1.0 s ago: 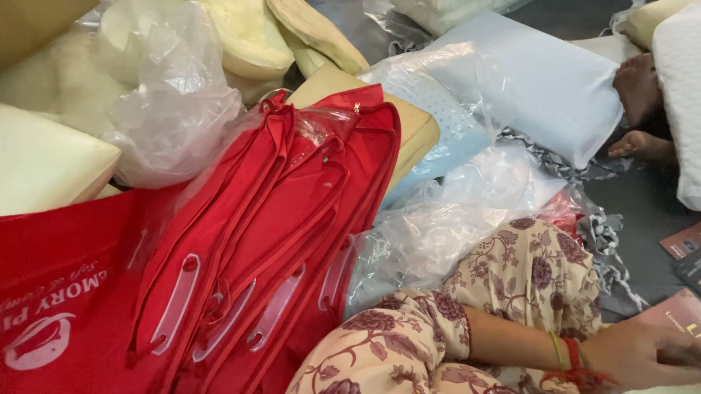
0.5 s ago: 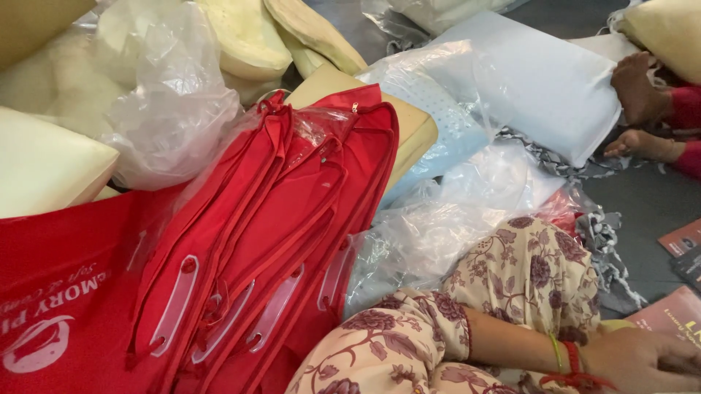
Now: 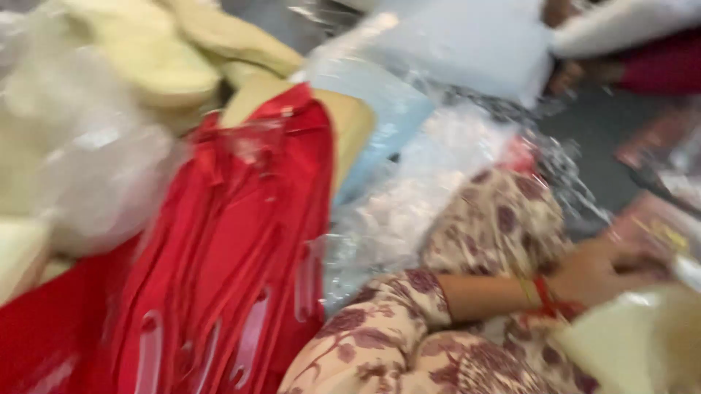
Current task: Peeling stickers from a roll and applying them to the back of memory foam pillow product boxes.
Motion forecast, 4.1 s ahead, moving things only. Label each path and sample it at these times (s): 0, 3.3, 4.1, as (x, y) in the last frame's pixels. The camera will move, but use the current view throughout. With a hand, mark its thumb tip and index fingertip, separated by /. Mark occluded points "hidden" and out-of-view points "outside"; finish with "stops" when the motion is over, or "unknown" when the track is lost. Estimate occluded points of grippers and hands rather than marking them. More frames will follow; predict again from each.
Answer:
yellow-backed strip of white stickers: (624, 339) (576, 281) (578, 313)
left hand: (644, 277)/(651, 268) (591, 292)/(609, 279) (553, 271)/(589, 251)

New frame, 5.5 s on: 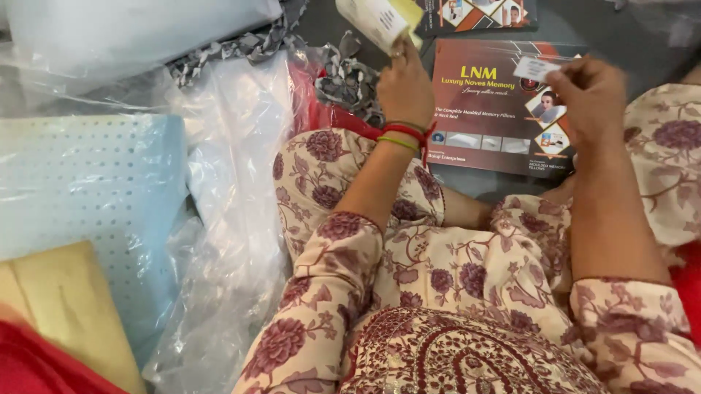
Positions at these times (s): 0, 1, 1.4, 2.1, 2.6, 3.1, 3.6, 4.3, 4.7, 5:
yellow-backed strip of white stickers: (380, 17) (406, 48) (408, 51) (407, 53) (405, 51) (404, 37) outside (415, 12) (467, 43) (488, 47)
maroon LNM pillow product card: (504, 109) (504, 109) (504, 109) (504, 109) (504, 109) (511, 110) outside outside stops
small white label sticker: (536, 69) (483, 107) (485, 105) (485, 109) (485, 114) (494, 116) outside outside hidden hidden
left hand: (418, 71)/(404, 36) (469, 105)/(438, 68) (473, 104)/(437, 67) (472, 111)/(436, 72) (465, 106)/(433, 71) (459, 84)/(439, 67) (384, 15)/outside (409, 22)/outside (465, 58)/(469, 27) (483, 79)/(478, 26)
right hand: (553, 78)/(556, 75) (491, 106)/(496, 108) (490, 106)/(498, 108) (492, 109)/(518, 115) (550, 123)/(593, 113) (588, 131)/(611, 130) (568, 47)/(567, 50) (511, 49)/(508, 53) (503, 76)/(519, 63) (485, 76)/(506, 64)

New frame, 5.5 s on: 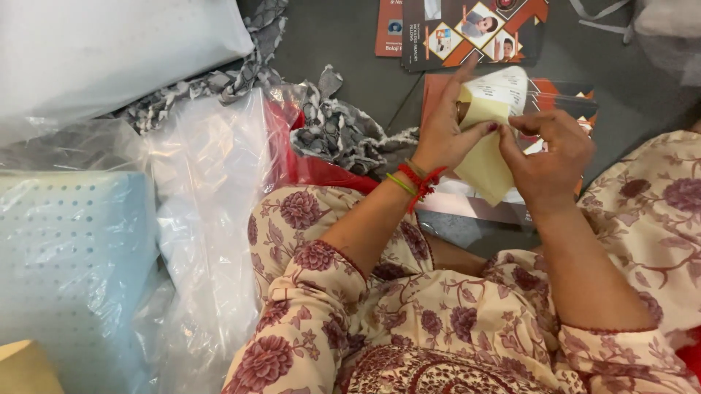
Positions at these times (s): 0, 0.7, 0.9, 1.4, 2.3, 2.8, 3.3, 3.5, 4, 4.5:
yellow-backed strip of white stickers: (491, 113) (483, 105) (486, 106) (499, 111) (431, 56) (434, 65) (428, 67) (422, 65) (425, 63) (431, 63)
small white label sticker: (513, 116) (545, 107) (525, 110) (526, 102) (480, 143) stops
left hand: (493, 126)/(473, 55) (472, 124)/(502, 106) (484, 130)/(506, 110) (484, 126)/(502, 106) (443, 116)/(441, 82) (476, 137)/(452, 91) (473, 142)/(450, 86) (470, 141)/(441, 84) (472, 142)/(441, 84) (454, 121)/(423, 78)
right hand: (509, 128)/(517, 125) (565, 114)/(563, 117) (525, 128)/(523, 127) (547, 113)/(562, 99) (491, 144)/(494, 145) (494, 140)/(501, 141) (491, 144)/(510, 142) (496, 142)/(539, 127) (497, 149)/(532, 125) (572, 146)/(593, 140)

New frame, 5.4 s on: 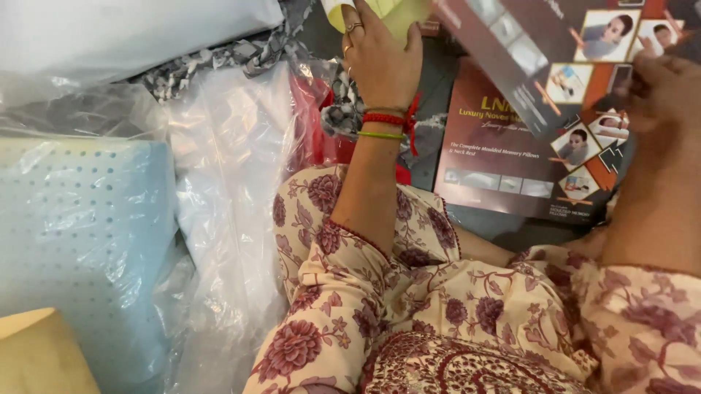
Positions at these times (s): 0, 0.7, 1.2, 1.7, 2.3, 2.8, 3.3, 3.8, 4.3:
yellow-backed strip of white stickers: (383, 13) (410, 18) (526, 71) (578, 91) (581, 78) (549, 77) (530, 76) (527, 81) (595, 76)
maroon LNM pillow product card: (559, 44) (518, 13) (520, 24) stops
small white label sticker: hidden hidden hidden hidden hidden (558, 107) (556, 108) (561, 109) (576, 95)
left hand: (415, 25)/outside (408, 15)/outside (509, 64)/(519, 15) (526, 102)/(519, 64) (533, 115)/(535, 104) (536, 123)/(548, 109) (538, 125)/(548, 120) (542, 123)/(556, 107) (522, 127)/(567, 98)
right hand: (642, 63)/(642, 64) (540, 38)/(540, 43) (608, 73)/(614, 72) (604, 109)/(650, 102) (577, 127)/(593, 120) (570, 130)/(584, 125) (571, 124)/(575, 123) (583, 121)/(587, 123) (590, 120)/(591, 111)

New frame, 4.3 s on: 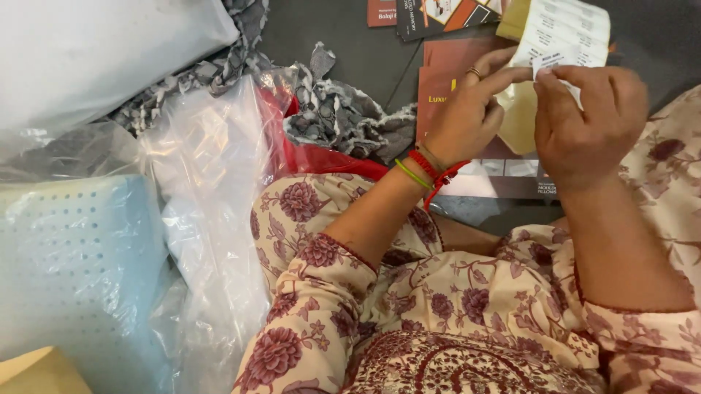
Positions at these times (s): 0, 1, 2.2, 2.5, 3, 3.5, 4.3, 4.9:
yellow-backed strip of white stickers: (553, 44) (455, 32) (363, 57) (364, 56) (369, 54) (332, 61) (323, 41) (316, 37)
maroon LNM pillow product card: (502, 126) (502, 126) (502, 126) (502, 126) (502, 126) (502, 126) (495, 31) outside
small white label sticker: (549, 63) (582, 56) (488, 118) (487, 118) (490, 119) (495, 111) hidden hidden
left hand: (494, 106)/(532, 70) (436, 59)/(448, 20) (477, 115)/(443, 50) (477, 114)/(442, 50) (479, 116)/(441, 53) (383, 42)/(379, 32) (364, 29)/(366, 14) (372, 27)/outside
right hand: (552, 91)/(550, 81) (565, 90)/(574, 80) (494, 119)/(504, 117) (490, 120)/(509, 117) (503, 119)/(548, 92) (578, 110)/(624, 105) unknown

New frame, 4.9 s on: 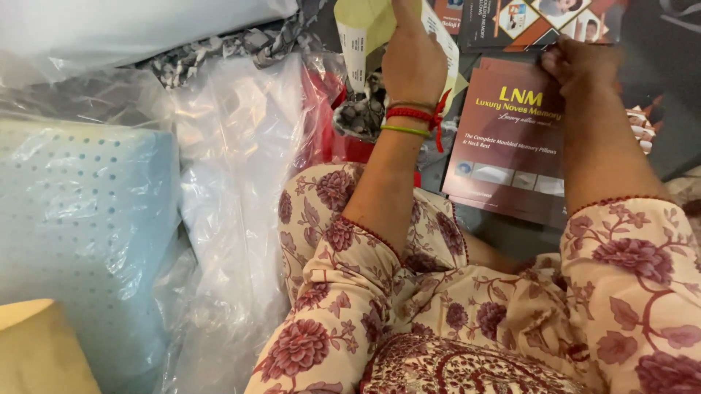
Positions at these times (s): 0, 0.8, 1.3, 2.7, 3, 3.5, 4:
yellow-backed strip of white stickers: (372, 31) (507, 59) (513, 67) (502, 58) (410, 51) (428, 62) (427, 63)
maroon LNM pillow product card: (542, 16) (555, 30) (555, 30) (555, 30) hidden hidden hidden
small white label sticker: hidden hidden hidden (619, 65) (508, 131) stops
left hand: (430, 33)/outside (516, 91)/(511, 42) (525, 97)/(521, 22) (480, 55)/(506, 12) (472, 91)/(479, 52) (503, 118)/(480, 64) (504, 131)/(477, 71)
right hand: (574, 31)/(572, 38) (533, 104)/(550, 86) (558, 98)/(557, 93) (633, 112)/(631, 105) (524, 134)/(527, 134) (522, 131)/(528, 132) (519, 135)/(552, 128)

